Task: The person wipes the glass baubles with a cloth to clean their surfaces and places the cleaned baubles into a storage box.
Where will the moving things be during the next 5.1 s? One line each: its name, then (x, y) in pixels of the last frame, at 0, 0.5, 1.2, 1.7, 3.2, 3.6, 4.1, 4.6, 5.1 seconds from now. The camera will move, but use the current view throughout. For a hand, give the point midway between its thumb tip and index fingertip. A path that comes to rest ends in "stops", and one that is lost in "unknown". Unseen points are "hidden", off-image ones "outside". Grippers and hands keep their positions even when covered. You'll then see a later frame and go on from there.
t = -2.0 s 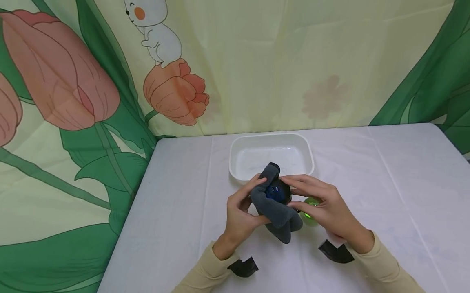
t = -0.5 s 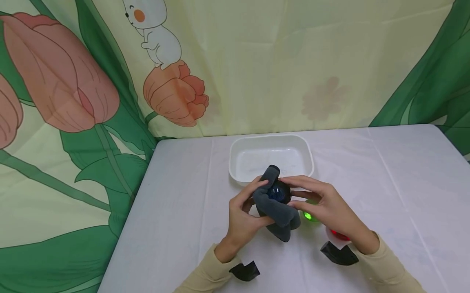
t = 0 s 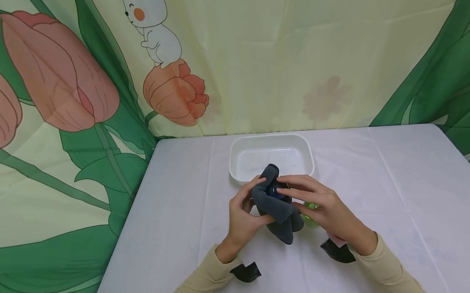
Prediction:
dark gray cloth: (276, 212) (276, 212) (275, 210) (275, 210) (274, 212) (277, 211) (269, 210) (257, 213) (254, 217)
blue glass ball: (278, 193) (278, 191) (277, 193) (278, 192) (279, 193) (283, 192) (284, 186) (277, 173) (267, 165)
left hand: (273, 197) (274, 196) (272, 195) (272, 196) (272, 197) (273, 195) (267, 195) (254, 201) (252, 205)
right hand: (288, 202) (288, 193) (288, 201) (288, 193) (289, 195) (290, 194) (290, 186) (281, 173) (270, 164)

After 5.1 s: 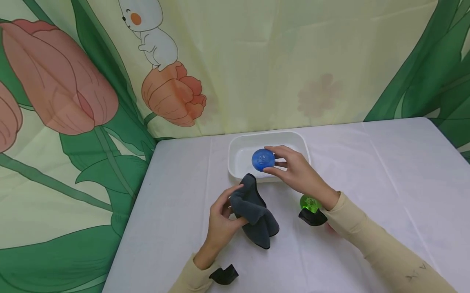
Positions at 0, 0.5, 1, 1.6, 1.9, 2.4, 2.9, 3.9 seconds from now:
blue glass ball: (263, 160) (258, 159) (258, 161) (258, 164) (258, 165) (254, 170) stops
right hand: (267, 161) (261, 160) (260, 161) (260, 163) (259, 164) (260, 161) (267, 163) (288, 189)

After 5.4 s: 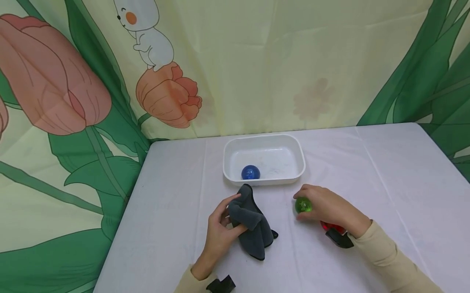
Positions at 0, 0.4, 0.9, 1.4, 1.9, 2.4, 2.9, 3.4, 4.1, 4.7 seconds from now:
dark gray cloth: (251, 221) (251, 221) (251, 219) (255, 215) (259, 212) (264, 213) (263, 215) (260, 214) (261, 208) (263, 208)
green glass ball: (304, 206) (302, 205) (297, 198) (289, 193) (275, 192) (266, 194) (262, 197) (262, 198) (260, 190) (262, 192)
left hand: (247, 209) (247, 209) (248, 208) (252, 203) (257, 200) (263, 200) (261, 201) (260, 201) (260, 197) (261, 195)
right hand: (299, 211) (297, 208) (292, 201) (282, 195) (269, 192) (259, 194) (266, 196) (269, 197) (269, 191) (272, 198)

